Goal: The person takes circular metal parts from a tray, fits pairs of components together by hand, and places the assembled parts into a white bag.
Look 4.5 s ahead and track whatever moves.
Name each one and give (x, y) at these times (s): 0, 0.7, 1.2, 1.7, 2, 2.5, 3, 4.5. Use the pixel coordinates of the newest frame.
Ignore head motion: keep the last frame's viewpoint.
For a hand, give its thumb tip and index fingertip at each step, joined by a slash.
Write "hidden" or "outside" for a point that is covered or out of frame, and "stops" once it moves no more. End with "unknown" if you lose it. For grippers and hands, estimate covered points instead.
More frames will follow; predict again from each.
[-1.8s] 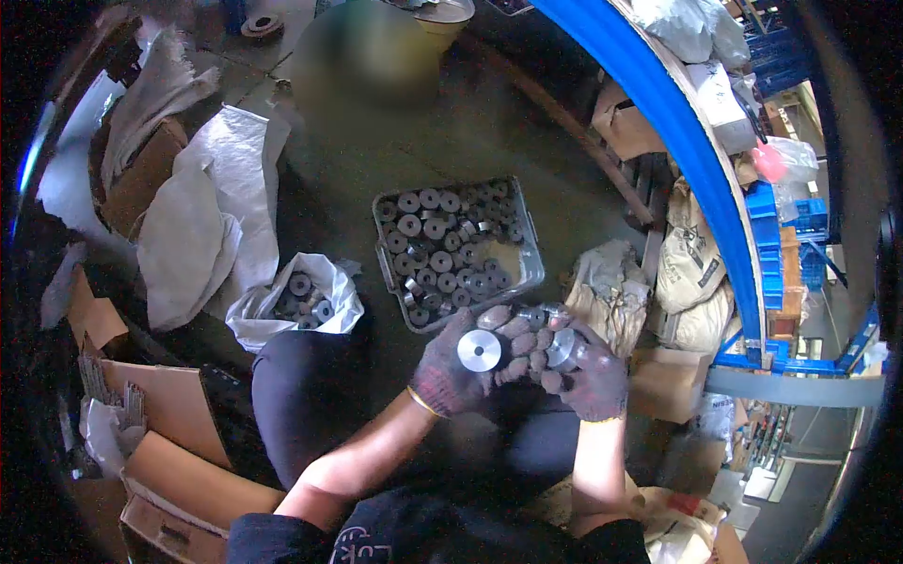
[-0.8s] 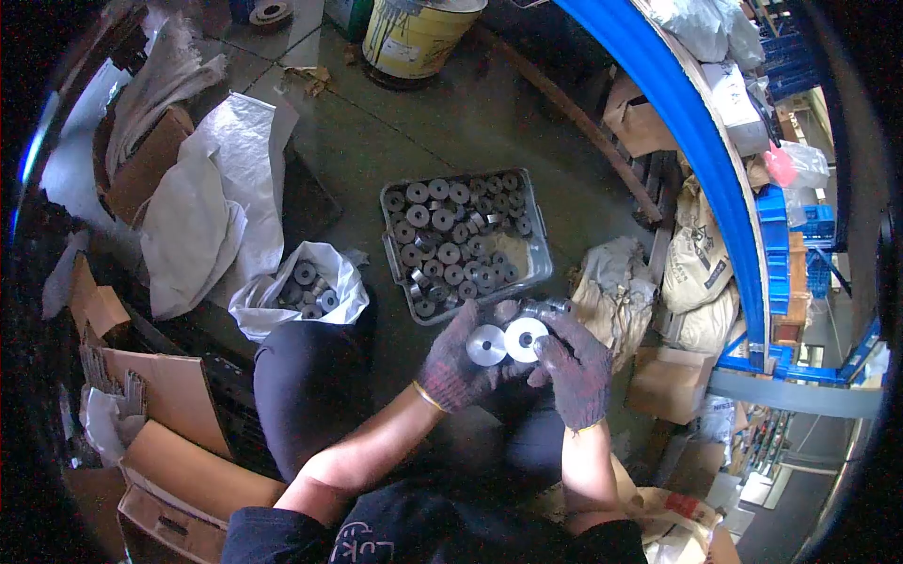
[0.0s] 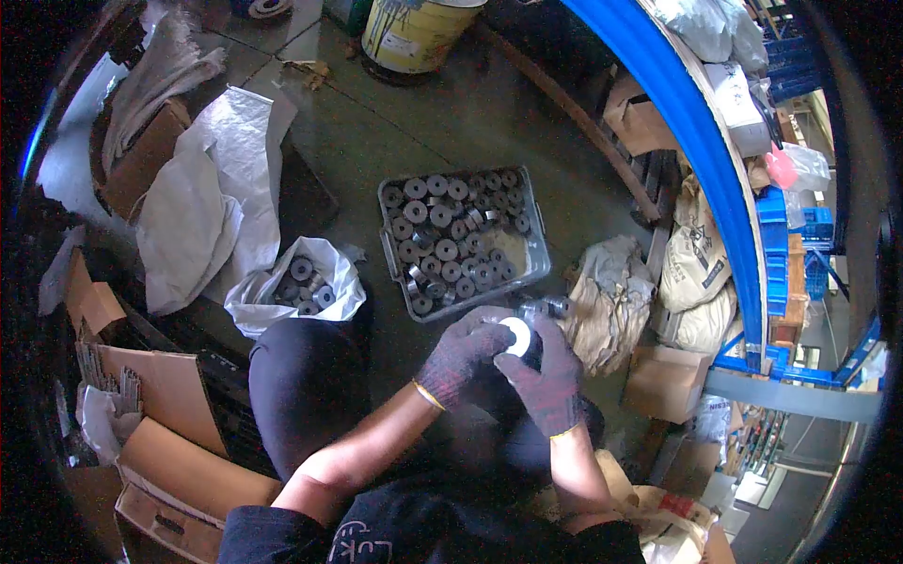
silver metal disc with center hole: (514, 336) (515, 339) (517, 345) (509, 340) (492, 347) (507, 352) (515, 355) hidden
left hand: (505, 336)/(512, 319) (499, 326)/(507, 318) (496, 331)/(509, 329) (484, 317)/(507, 309) (467, 303)/(507, 309) (464, 298)/(513, 305) (489, 313)/(518, 301) (292, 264)/(293, 261)
right hand: (512, 350)/(532, 317) (502, 351)/(521, 318) (530, 325)/(528, 320) (508, 363)/(526, 341) (491, 376)/(518, 339) (497, 371)/(518, 325) (505, 363)/(525, 330) (548, 301)/(559, 271)

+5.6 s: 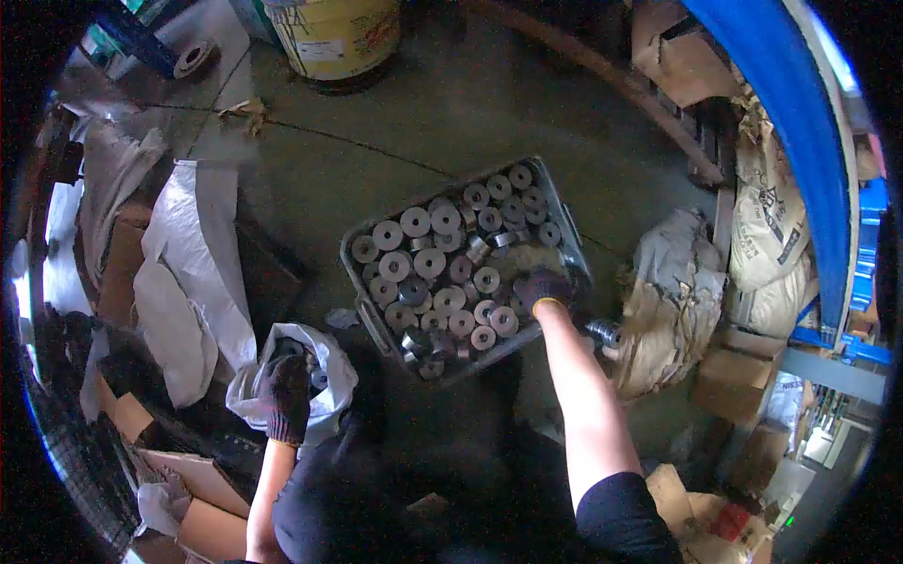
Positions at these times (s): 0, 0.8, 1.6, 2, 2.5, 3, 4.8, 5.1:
tarnished metal disc with center hole: hidden hidden hidden hidden (580, 313) (558, 550) outside hidden
silver metal disc with center hole: hidden hidden hidden hidden (591, 345) hidden outside outside
left hand: (300, 368)/(298, 357) (307, 368)/(306, 357) (306, 368)/(306, 358) (307, 369)/(307, 360) (282, 372)/(282, 360) outside (482, 551)/(486, 541) (457, 522)/(495, 510)
right hand: (520, 280)/(533, 275) (530, 298)/(539, 285) (524, 300)/(521, 280) (523, 300)/(521, 287) (612, 321)/(564, 297) outside/(556, 513) outside/(503, 556) outside/(479, 528)

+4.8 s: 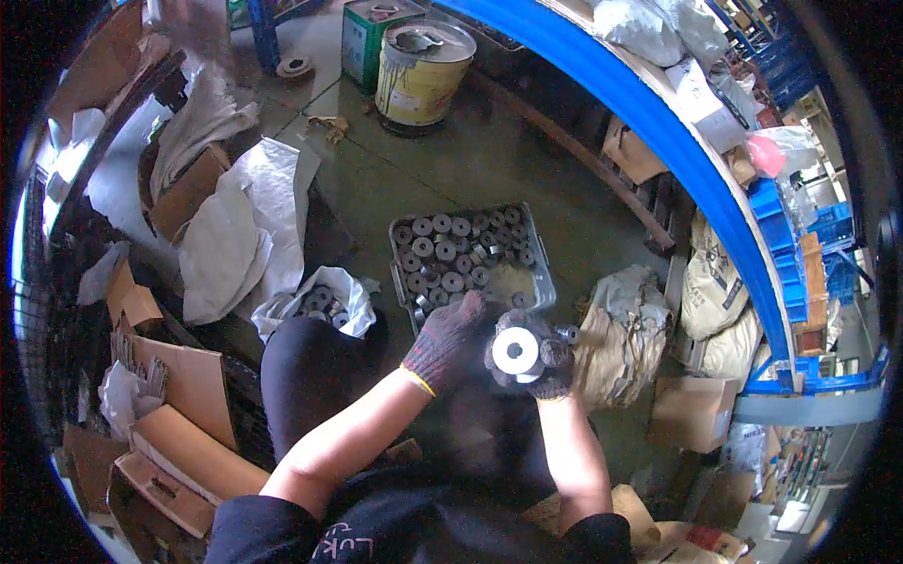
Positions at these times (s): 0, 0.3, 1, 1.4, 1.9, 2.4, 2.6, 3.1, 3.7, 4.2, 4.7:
tarnished metal disc with center hole: (515, 350) hidden hidden hidden (458, 358) (453, 346) (480, 340) (568, 318) (605, 305) (582, 283) (616, 371)
silver metal disc with center hole: hidden hidden (520, 339) (492, 334) (477, 326) (460, 308) (470, 311) (433, 282) hidden hidden hidden
silver metal disc with center hole: (529, 371) (530, 367) (533, 357) (524, 351) (535, 352) (502, 363) (518, 359) (568, 343) (602, 331) (582, 306) hidden
left hand: (490, 329)/(496, 300) (475, 309)/(496, 309) (501, 346)/(511, 324) (481, 338)/(490, 322) (453, 319)/(486, 325) (450, 316)/(466, 304) (445, 309)/(458, 305) (448, 306)/(448, 276) (305, 302)/(298, 294) (326, 324)/(323, 308) (345, 313)/(337, 288)
right hand: (552, 353)/(504, 322) (486, 353)/(486, 325) (547, 309)/(507, 315) (530, 311)/(499, 319) (554, 303)/(504, 313) (486, 344)/(490, 318) (445, 355)/(461, 324) (598, 306)/(557, 292) (632, 306)/(605, 280) (608, 283)/(580, 260) (619, 371)/(612, 364)

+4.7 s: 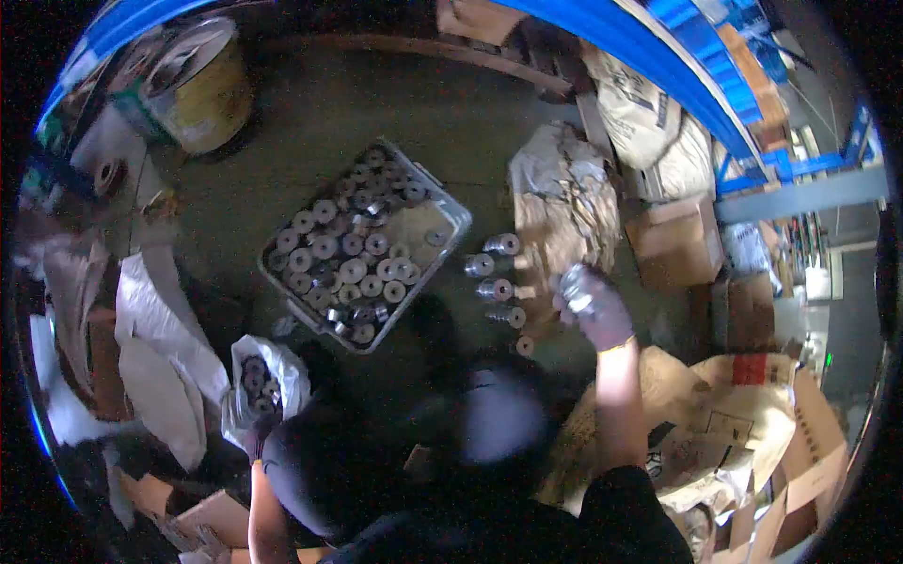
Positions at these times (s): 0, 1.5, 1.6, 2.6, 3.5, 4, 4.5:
silver metal disc with center hole: (436, 237) (436, 237) (436, 237) (397, 259) hidden hidden (467, 278)
left hand: (271, 390)/(246, 376) (253, 397)/(251, 395) (254, 395)/(253, 395) (252, 375)/(251, 371) (253, 376)/(249, 372) (249, 372)/(247, 368) (197, 365)/(201, 353)
right hand: (579, 285)/(567, 277) (518, 337)/(533, 326) (524, 329)/(541, 316) (396, 266)/(400, 246) (394, 279)/(391, 267) (398, 278)/(399, 266) (460, 240)/(419, 233)

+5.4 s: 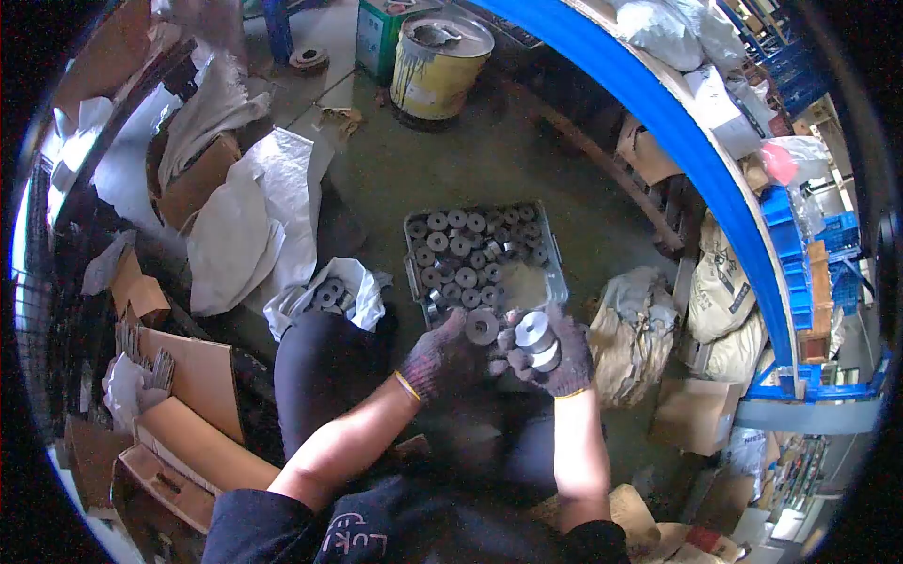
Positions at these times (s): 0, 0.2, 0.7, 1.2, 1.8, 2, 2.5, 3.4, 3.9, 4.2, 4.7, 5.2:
silver metal disc with center hole: (481, 327) (477, 335) (482, 334) (488, 332) (490, 337) (492, 337) (496, 336) (503, 335) (502, 336) (501, 336) (500, 337) (491, 330)
silver metal disc with center hole: (533, 331) (548, 324) (531, 329) (532, 331) (527, 334) (521, 339) (536, 329) (537, 331) (533, 336) (527, 337) (561, 327) (557, 329)
silver metal disc with center hole: (545, 357) (556, 350) (538, 352) (536, 356) (533, 358) (529, 361) (543, 353) (544, 354) (540, 359) (534, 358) (564, 350) (559, 352)
left hand: (476, 326)/(496, 318) (464, 309)/(501, 324) (481, 323)/(499, 320) (508, 365)/(507, 316) (506, 345)/(508, 319) (495, 329)/(502, 318) (500, 354)/(511, 315) (505, 367)/(511, 307) (511, 346)/(518, 321) (484, 319)/(494, 329) (498, 357)/(510, 316) (491, 344)/(511, 311)
right hand: (563, 302)/(519, 315) (572, 295)/(529, 310) (557, 303)/(519, 318) (553, 304)/(520, 309) (545, 310)/(523, 311) (536, 313)/(516, 318) (563, 303)/(530, 315) (562, 307)/(528, 317) (553, 312)/(526, 314) (551, 309)/(517, 321) (587, 302)/(552, 306) (582, 303)/(543, 308)

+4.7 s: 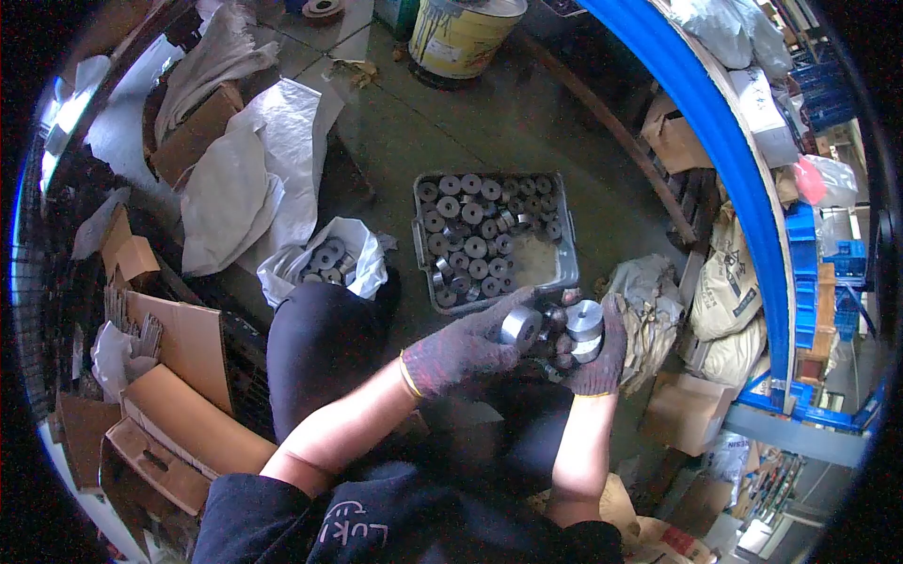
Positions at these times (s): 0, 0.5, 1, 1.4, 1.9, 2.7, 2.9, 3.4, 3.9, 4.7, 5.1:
silver metal disc with center hole: (519, 327) (511, 320) (507, 328) (500, 318) (523, 343) (519, 332) (517, 327) (507, 343) (497, 358) stops
silver metal disc with center hole: (583, 319) (579, 322) (582, 325) (581, 324) (580, 325) (575, 324) (576, 326) (551, 327) (515, 329) (515, 325) (510, 311)
silver metal disc with center hole: (586, 347) (582, 350) (585, 354) (584, 352) (582, 354) (579, 353) (581, 354) (558, 357) (567, 344) (565, 344) (549, 352)
left hand: (518, 351)/(531, 303) (513, 339)/(534, 298) (519, 347)/(530, 310) (504, 313)/(511, 323) (526, 343)/(542, 323) (528, 360)/(534, 306) (523, 349)/(530, 304) (504, 307)/(511, 315) (507, 305)/(535, 319) (496, 297)/(523, 307) (491, 300)/(521, 293)
right hand: (613, 295)/(575, 296) (609, 297)/(566, 297) (614, 302)/(572, 302) (612, 303)/(570, 302) (611, 302)/(571, 302) (608, 301)/(565, 301) (610, 304)/(567, 300) (556, 331)/(551, 302) (570, 315)/(554, 304) (571, 320)/(560, 296) (544, 330)/(531, 300)

